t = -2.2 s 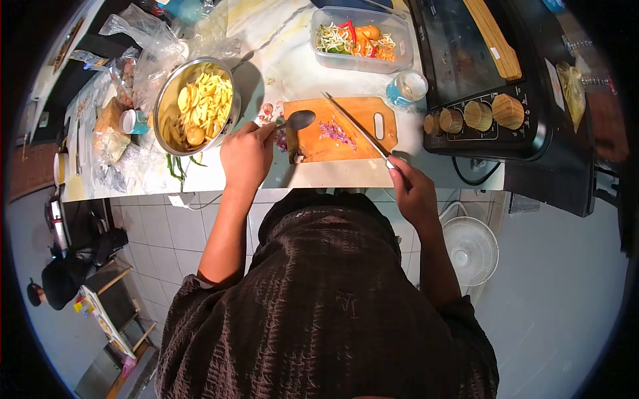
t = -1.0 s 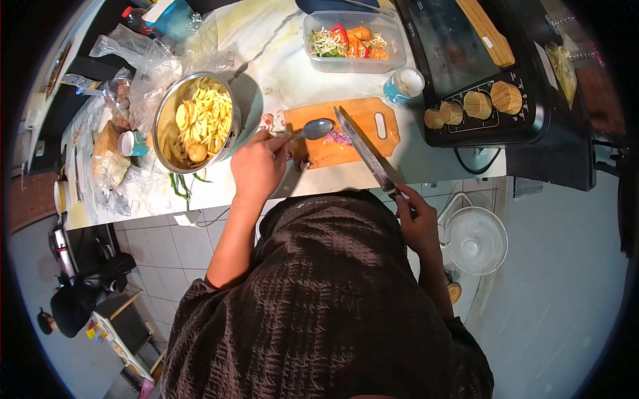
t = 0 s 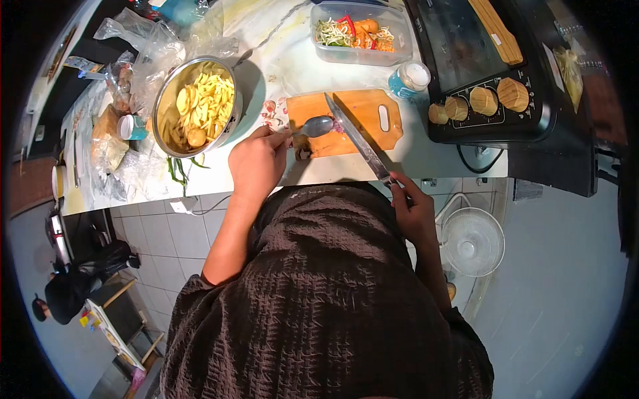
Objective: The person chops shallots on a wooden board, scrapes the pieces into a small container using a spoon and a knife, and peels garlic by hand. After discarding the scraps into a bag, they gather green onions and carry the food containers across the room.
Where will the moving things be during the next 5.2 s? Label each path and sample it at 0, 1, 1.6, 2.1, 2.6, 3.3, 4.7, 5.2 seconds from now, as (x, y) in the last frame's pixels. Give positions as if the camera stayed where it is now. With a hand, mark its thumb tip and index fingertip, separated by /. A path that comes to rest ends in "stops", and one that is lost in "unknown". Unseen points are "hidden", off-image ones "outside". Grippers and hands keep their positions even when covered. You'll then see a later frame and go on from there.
metal spoon: (309, 129) (311, 124) (317, 123) (311, 123) (298, 118) (322, 128) (408, 60) (414, 58)
kitchen knife: (363, 147) (384, 149) (399, 154) (383, 148) (375, 144) (359, 139) (450, 125) (444, 110)
chopped shallots: (337, 126) (337, 126) (337, 126) (337, 126) (337, 126) (343, 125) (410, 63) (351, 135)
left hand: (286, 140)/(287, 131) (287, 138)/(287, 129) (294, 134)/(293, 125) (286, 135)/(286, 127) (278, 126)/(277, 120) (306, 132)/(302, 129) (392, 55)/(388, 56) (396, 56)/(394, 52)
right hand: (394, 185)/(391, 170) (406, 192)/(405, 178) (412, 199)/(414, 189) (394, 191)/(397, 180) (389, 187)/(390, 175) (384, 178)/(386, 161) (457, 175)/(458, 154) (445, 158)/(452, 137)

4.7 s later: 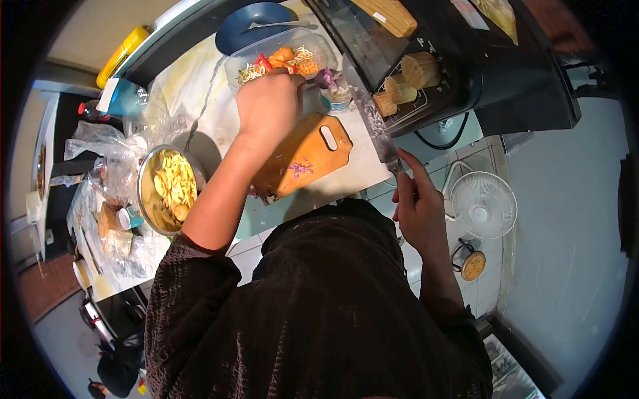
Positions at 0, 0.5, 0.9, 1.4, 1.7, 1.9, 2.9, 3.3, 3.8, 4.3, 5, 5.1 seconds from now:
metal spoon: (316, 81) (320, 76) (322, 84) (314, 83) (313, 83) (317, 83) (307, 72) (320, 80) (316, 85) (317, 85) (270, 196) (270, 198)
kitchen knife: (377, 128) (369, 114) (364, 116) (366, 114) (363, 111) (365, 108) (361, 125) (374, 138) (375, 138) (371, 139) (341, 160) (339, 159)
chopped shallots: (326, 78) (299, 169) stops
left hand: (298, 85)/(296, 86) (300, 85)/(299, 81) (299, 93)/(297, 88) (296, 90)/(293, 87) (293, 91)/(290, 86) (295, 93)/(291, 88) (289, 78)/(284, 79) (301, 87)/(299, 82) (296, 93)/(295, 89) (296, 95)/(295, 91) (253, 207)/(249, 205) (257, 210)/(254, 209)
right hand: (400, 175)/(397, 152) (385, 161)/(387, 136) (379, 155)/(380, 130) (383, 157)/(385, 131) (380, 155)/(382, 129) (380, 146)/(380, 123) (390, 173)/(390, 145) (403, 186)/(402, 161) (404, 185)/(403, 162) (401, 187)/(400, 164) (378, 196)/(373, 178) (379, 194)/(372, 176)

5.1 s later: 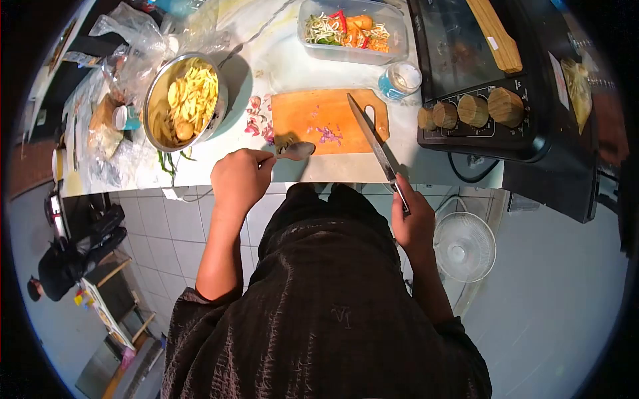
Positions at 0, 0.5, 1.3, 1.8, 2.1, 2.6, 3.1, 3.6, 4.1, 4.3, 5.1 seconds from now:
metal spoon: (290, 152) (309, 149) (306, 138) (360, 78) (399, 67) (405, 66) (384, 53) (297, 99) (296, 109) (303, 117) (299, 135)
kitchen knife: (374, 145) (359, 158) (384, 141) (419, 137) (426, 140) (434, 141) (422, 140) (372, 146) (380, 157) (375, 151) (362, 153)
chopped shallots: (327, 135) (325, 134) (322, 129) (370, 80) (396, 76) (358, 103) (322, 131) stops
left hand: (271, 159)/(268, 156) (293, 160)/(288, 155) (281, 151)/(274, 145) (332, 76)/(331, 72) (379, 51)/(381, 52) (387, 46)/(383, 46) (358, 43)/(361, 38) (271, 108)/(272, 103) (273, 123)/(273, 117) (277, 126)/(277, 120) (279, 146)/(275, 143)
right hand: (397, 195)/(399, 175) (392, 197)/(388, 177) (407, 188)/(409, 168) (425, 199)/(434, 179) (432, 197)/(442, 176) (440, 195)/(448, 176) (431, 195)/(437, 176) (399, 191)/(398, 173) (405, 201)/(406, 184) (403, 197)/(402, 178) (393, 195)/(390, 175)

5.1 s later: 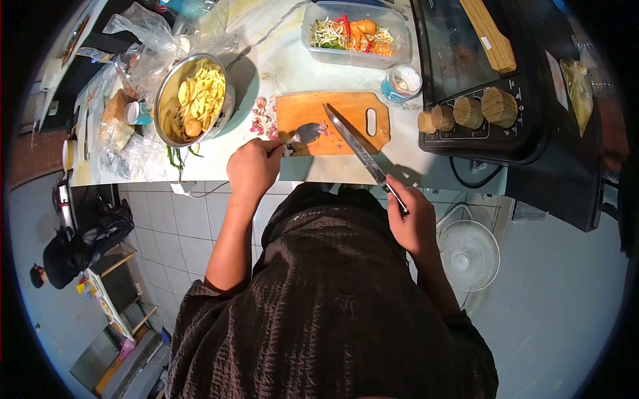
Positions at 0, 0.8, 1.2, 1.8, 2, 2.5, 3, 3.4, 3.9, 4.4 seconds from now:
metal spoon: (301, 136) (305, 132) (312, 136) (313, 137) (312, 137) (314, 137) (308, 135) (315, 134) (304, 148) (317, 152)
kitchen knife: (361, 154) (377, 166) (370, 184) (337, 169) (341, 169) (336, 168) (352, 160) (352, 157) (367, 156) (367, 166)
left hand: (281, 145)/(278, 143) (285, 142)/(282, 137) (293, 147)/(291, 142) (293, 141)/(293, 140) (291, 141)/(292, 140) (294, 141)/(296, 135) (285, 141)/(286, 135) (296, 142)/(292, 137) (286, 160)/(280, 155) (300, 165)/(293, 161)
right hand: (391, 196)/(388, 176) (402, 212)/(402, 194) (381, 233)/(386, 215) (326, 217)/(340, 202) (331, 218)/(345, 202) (330, 217)/(340, 200) (351, 209)/(360, 192) (368, 204)/(371, 187) (390, 199)/(390, 181) (396, 205)/(394, 186)

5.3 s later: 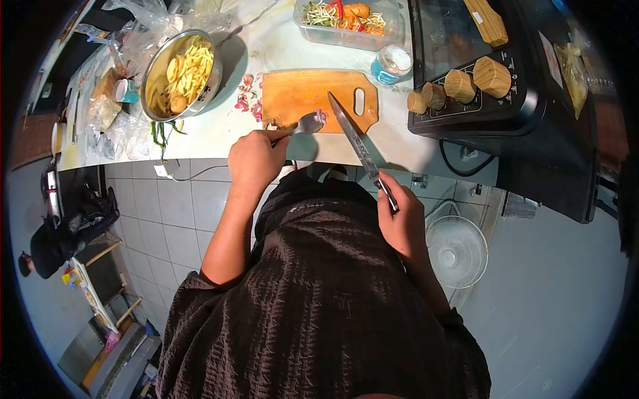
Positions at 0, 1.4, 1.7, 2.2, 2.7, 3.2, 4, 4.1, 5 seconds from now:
metal spoon: (304, 126) (294, 126) (291, 125) (295, 123) (295, 121) (296, 121) (301, 108) (301, 105) (286, 87)
kitchen knife: (358, 145) (357, 139) (350, 123) (355, 145) (357, 146) (355, 142) (357, 126) (354, 122) (349, 120)
chopped shallots: (321, 117) (311, 118) (308, 117) (312, 113) (311, 113) (313, 112) (320, 100) (320, 98) (311, 73)
left hand: (286, 138)/(280, 133) (276, 140)/(269, 137) (273, 138)/(267, 135) (278, 133)/(273, 130) (276, 133)/(271, 130) (276, 133)/(270, 129) (274, 121)/(274, 118) (275, 117)/(276, 113) (265, 96)/(269, 93)
right hand: (382, 191)/(382, 172) (382, 181)/(382, 163) (382, 163)/(379, 143) (390, 182)/(386, 164) (393, 186)/(388, 167) (390, 182)/(387, 164) (390, 175)/(394, 158) (389, 173)/(395, 154) (381, 162)/(388, 146)

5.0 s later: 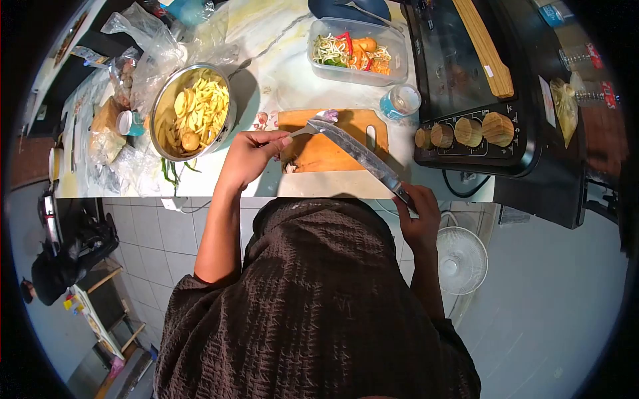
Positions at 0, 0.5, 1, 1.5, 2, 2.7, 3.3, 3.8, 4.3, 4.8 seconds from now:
metal spoon: (306, 130) (311, 107) (404, 88) (410, 96) (410, 88) (415, 91) (416, 93) (413, 90) stops
kitchen knife: (364, 160) (380, 171) (412, 184) (418, 184) (431, 162) stops
chopped shallots: (329, 116) (332, 97) (415, 98) hidden hidden hidden hidden hidden hidden hidden
left hand: (286, 139)/(288, 135) (287, 118)/(287, 113) (383, 80)/(381, 78) (388, 87)/(388, 84) (385, 81)/(385, 78) (390, 82)/(390, 80) (392, 86)/(392, 84) (389, 82)/(389, 80) (382, 80)/(387, 77) (380, 81)/(384, 79)
right hand: (395, 197)/(401, 182) (405, 212)/(412, 198) (420, 233)/(425, 222) (421, 233)/(429, 221) (426, 217)/(437, 200) stops

